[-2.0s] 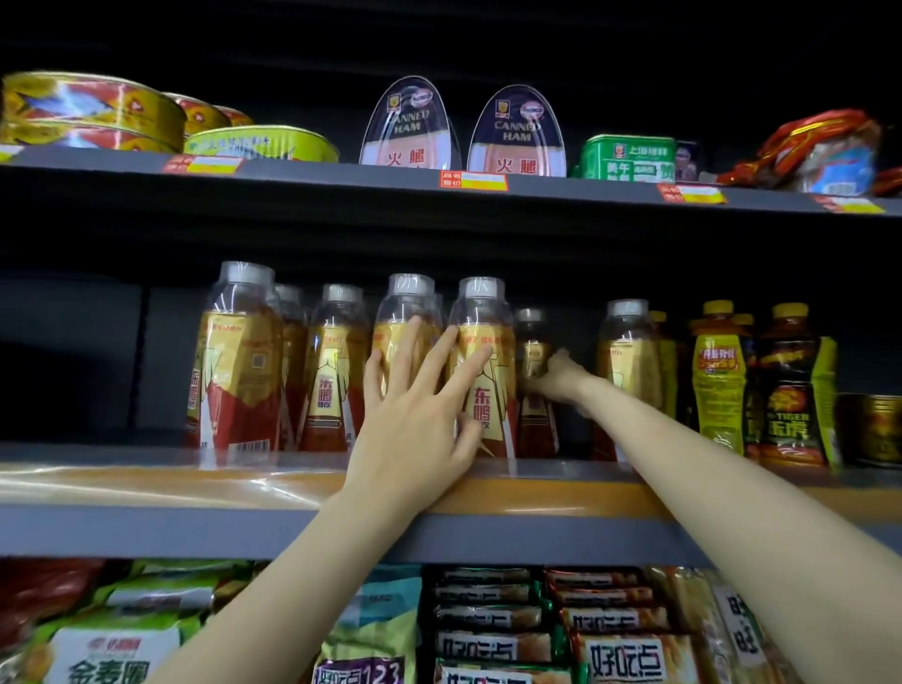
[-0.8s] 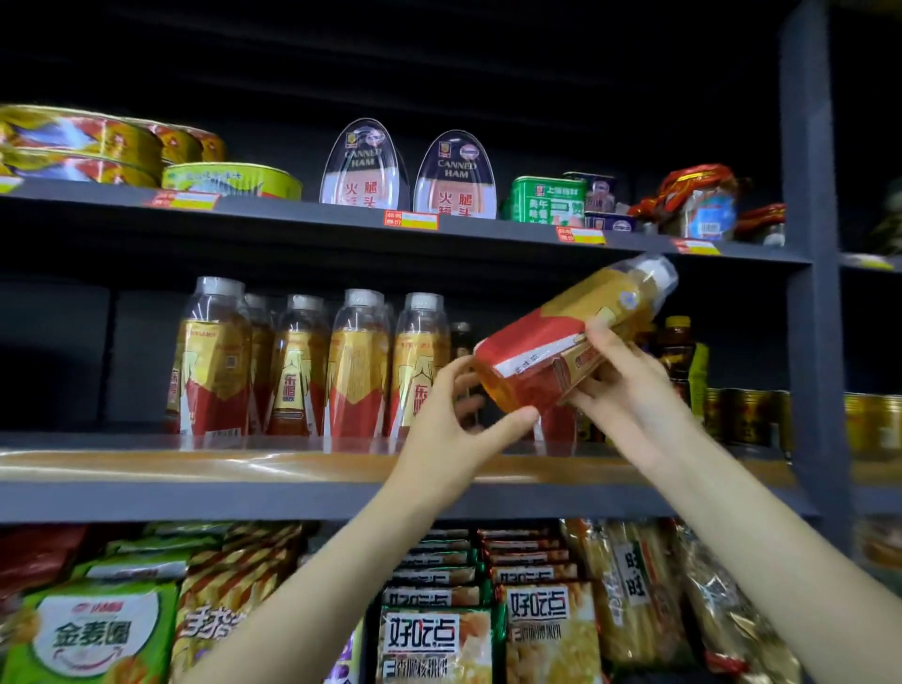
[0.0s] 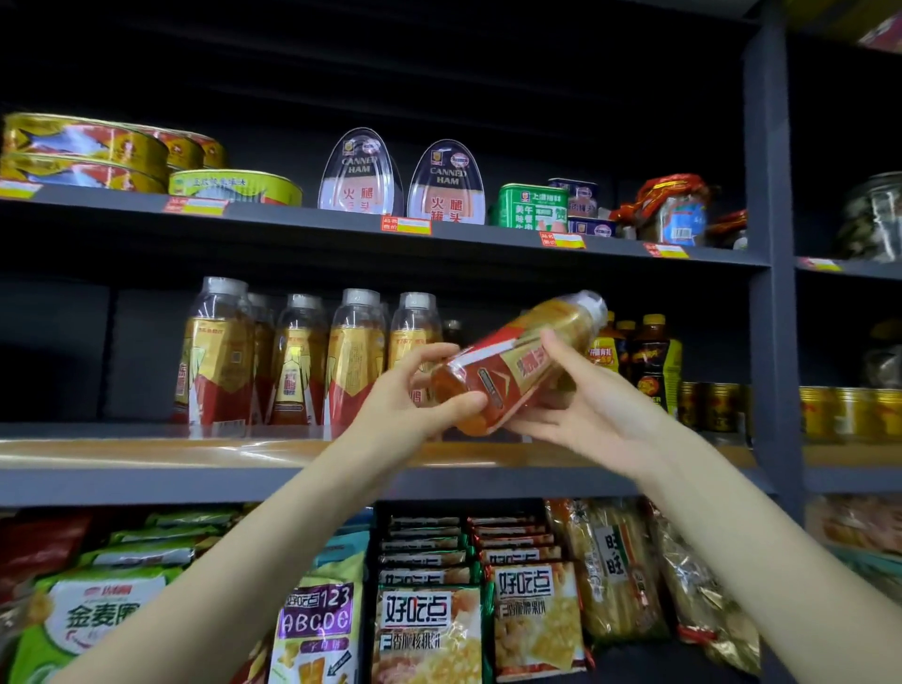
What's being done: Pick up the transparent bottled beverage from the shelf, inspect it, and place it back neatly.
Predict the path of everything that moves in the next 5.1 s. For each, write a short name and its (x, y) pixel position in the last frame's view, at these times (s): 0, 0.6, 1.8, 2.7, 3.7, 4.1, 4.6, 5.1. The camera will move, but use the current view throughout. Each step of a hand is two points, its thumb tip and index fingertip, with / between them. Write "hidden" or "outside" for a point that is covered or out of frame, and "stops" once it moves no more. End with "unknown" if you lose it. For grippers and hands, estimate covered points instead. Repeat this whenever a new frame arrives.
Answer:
clear bottle with gold and red label: (519, 364) (550, 359) (552, 367) (554, 405) stops
clear bottle with gold and red label: (456, 358) (456, 358) (456, 358) (457, 367) (486, 356) (550, 323) (550, 345) (546, 351)
left hand: (485, 394)/(464, 351) (427, 403)/(431, 375) (408, 392)/(420, 342) (403, 397)/(421, 344) (408, 381)/(417, 337) (493, 369)/(485, 364) (512, 405)/(487, 316) (488, 440)/(485, 354)
right hand: (529, 342)/(516, 352) (527, 400)/(567, 313) (533, 386)/(579, 330) (439, 363)/(479, 348) (464, 378)/(493, 324) (572, 324)/(556, 310) (578, 332)/(560, 330) (553, 351)/(552, 328)

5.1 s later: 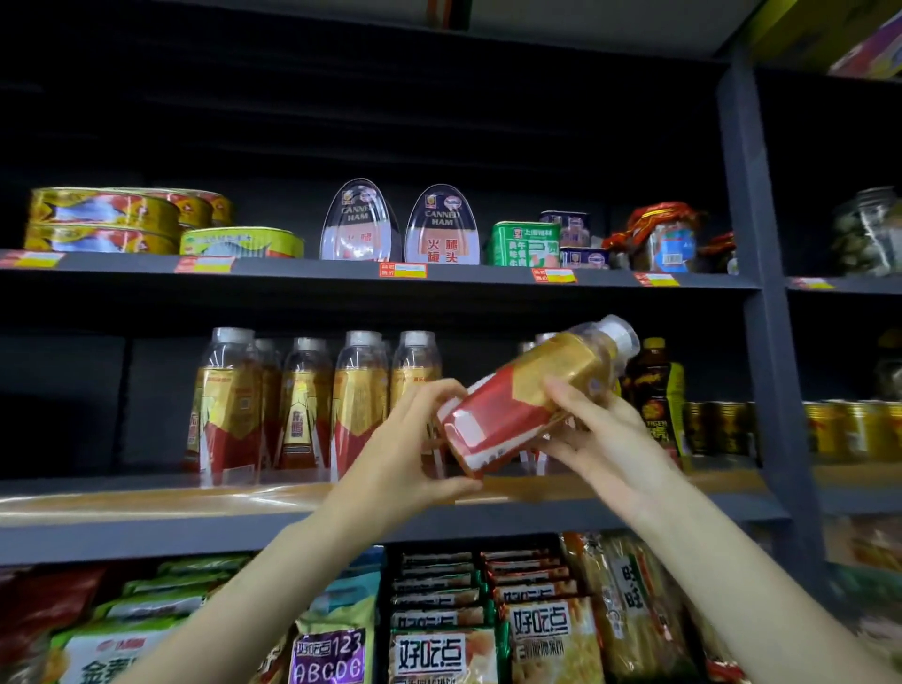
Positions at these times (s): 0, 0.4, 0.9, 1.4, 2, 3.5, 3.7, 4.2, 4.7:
clear bottle with gold and red label: (552, 441) (552, 441) (552, 441) (552, 441) (547, 405) (534, 401) (527, 393) stops
clear bottle with gold and red label: (536, 395) (556, 391) (556, 349) (472, 406) (362, 433) stops
clear bottle with gold and red label: (414, 381) (414, 381) (414, 381) (414, 381) (414, 381) (414, 381) (414, 381) (404, 403) (423, 368)
left hand: (489, 478)/(481, 395) (426, 453)/(432, 411) (411, 445)/(412, 409) (408, 444)/(412, 404) (405, 443)/(411, 403) (400, 439)/(406, 397) (366, 438)/(370, 395) (341, 448)/(349, 412) (370, 435)/(372, 389)
right hand: (548, 388)/(547, 363) (528, 439)/(565, 347) (538, 360)/(601, 300) (457, 401)/(505, 343) (561, 459)/(580, 379) (525, 420)/(556, 370) (465, 386)/(491, 344) (399, 427)/(452, 368) (412, 366)/(488, 332)

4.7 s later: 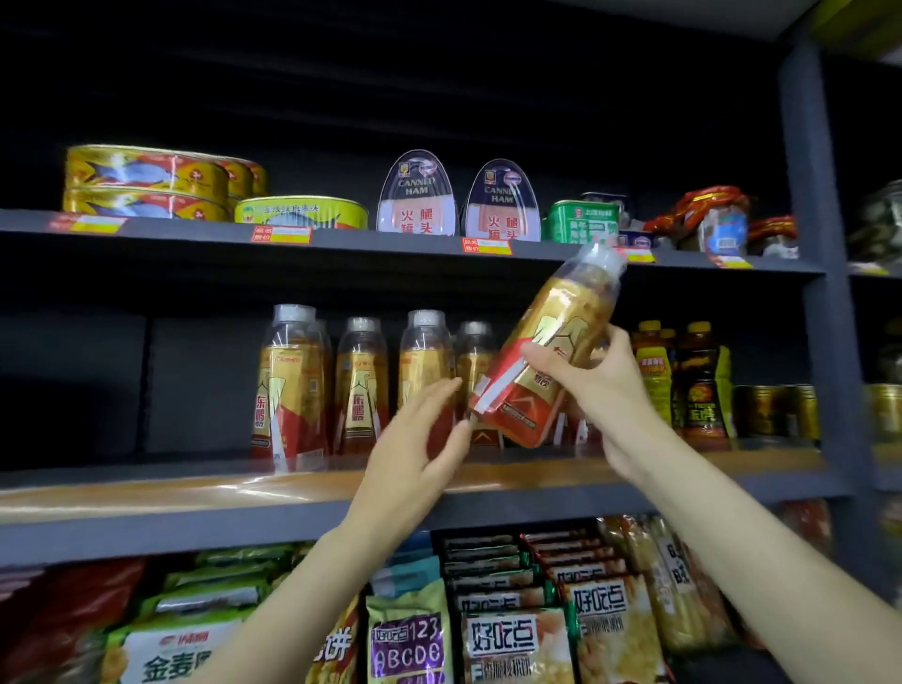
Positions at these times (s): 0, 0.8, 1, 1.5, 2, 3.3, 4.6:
clear bottle with gold and red label: (552, 346) (508, 349) (528, 349) (517, 368) (516, 363) (569, 354) (526, 388)
left hand: (481, 416)/(466, 369) (471, 404)/(439, 317) (475, 396)/(447, 349) (477, 448)/(466, 387) (494, 419)/(452, 317) (530, 413)/(522, 353) (442, 407)/(438, 359)
right hand: (520, 345)/(579, 311) (505, 333)/(506, 339) (533, 347)/(533, 333) (526, 396)/(518, 337) (567, 349)/(527, 374) (553, 377)/(595, 312) (509, 391)/(538, 315)

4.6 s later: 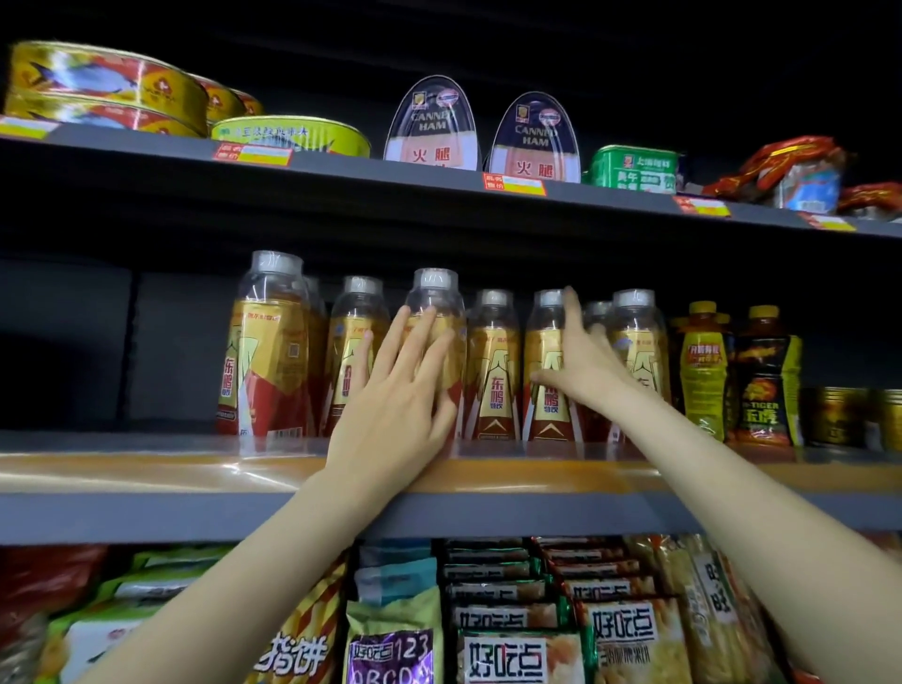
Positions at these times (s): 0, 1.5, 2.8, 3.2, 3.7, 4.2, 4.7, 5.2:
clear bottle with gold and red label: (492, 367) (582, 349) (619, 351) (662, 361) (704, 359) (744, 341) (757, 358) (573, 348)
clear bottle with gold and red label: (551, 369) hidden hidden hidden (539, 345) stops
left hand: (447, 385)/(446, 327) (449, 388)/(450, 330) (592, 417)/(567, 268) (593, 350)/(566, 335) (565, 483)/(582, 379) (607, 477)/(580, 376) (589, 432)/(573, 305) (442, 370)/(446, 311)
right hand: (530, 372)/(571, 284) (556, 382)/(598, 299) (646, 316)/(613, 337) (664, 330)/(634, 340) (627, 377)/(661, 316) (637, 408)/(672, 276) (718, 334)/(665, 339) (525, 340)/(581, 259)

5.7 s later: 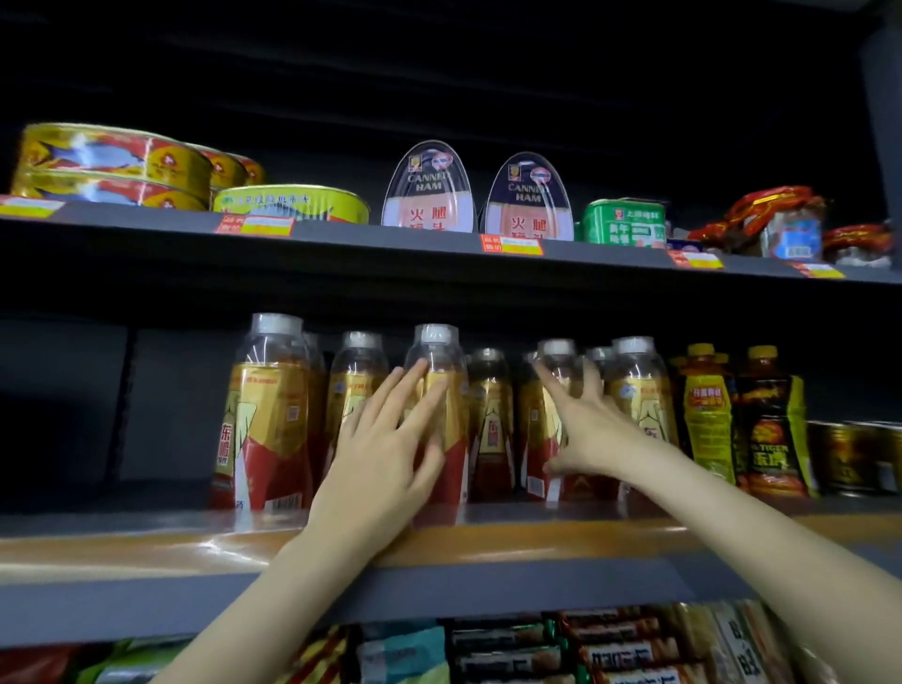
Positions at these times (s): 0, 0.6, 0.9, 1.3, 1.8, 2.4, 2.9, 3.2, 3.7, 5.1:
clear bottle with gold and red label: (555, 420) (554, 428) (561, 439) (561, 439) hidden hidden hidden hidden hidden hidden
clear bottle with gold and red label: (489, 420) (489, 420) (489, 420) (508, 425) (775, 499) hidden hidden hidden outside (578, 425)
left hand: (441, 433)/(445, 365) (439, 435)/(446, 368) (440, 433)/(444, 370) (438, 434)/(445, 369) (463, 448)/(468, 382) (603, 494)/(516, 373) (655, 552)/(564, 399) (596, 490)/(550, 378) (510, 482)/(551, 441) (446, 430)/(445, 362)
right hand: (548, 461)/(534, 355) (559, 445)/(525, 374) (487, 405)/(497, 325) (470, 414)/(485, 332) (579, 398)/(631, 289) (654, 333)/(664, 331) (659, 327)/(666, 333) (642, 354)/(621, 365) (631, 439)/(689, 318) (526, 415)/(578, 316)

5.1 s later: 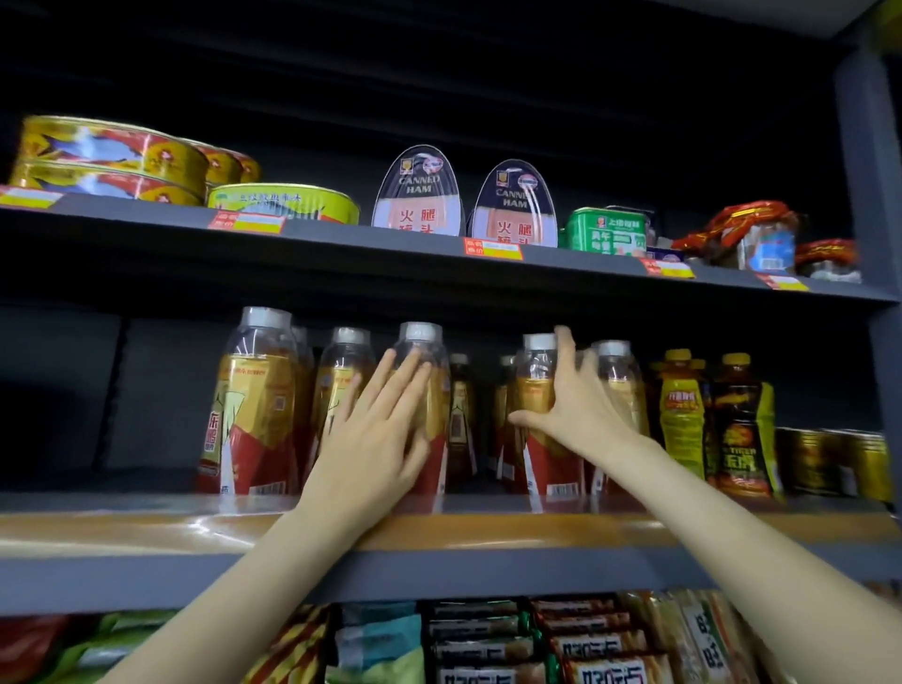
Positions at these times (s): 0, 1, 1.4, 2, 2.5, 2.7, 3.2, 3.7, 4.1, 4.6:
clear bottle with gold and red label: (459, 416) (459, 416) (459, 416) (474, 406) (501, 422) (542, 423) (591, 389) (585, 394) (592, 413) (643, 371)
left hand: (426, 424)/(428, 359) (422, 425)/(427, 358) (449, 371)/(443, 316) (447, 377)/(445, 317) (441, 371)/(431, 318) (446, 375)/(437, 322) (529, 452)/(500, 393) (493, 398)/(438, 355) (513, 445)/(505, 331) (509, 421)/(467, 349)
right hand: (505, 412)/(558, 319) (526, 439)/(523, 348) (441, 395)/(467, 334) (451, 385)/(457, 336) (457, 402)/(473, 332) (501, 377)/(525, 320) (574, 334)/(605, 273) (575, 344)/(576, 348) (577, 359)/(565, 373) (578, 358)/(577, 323)

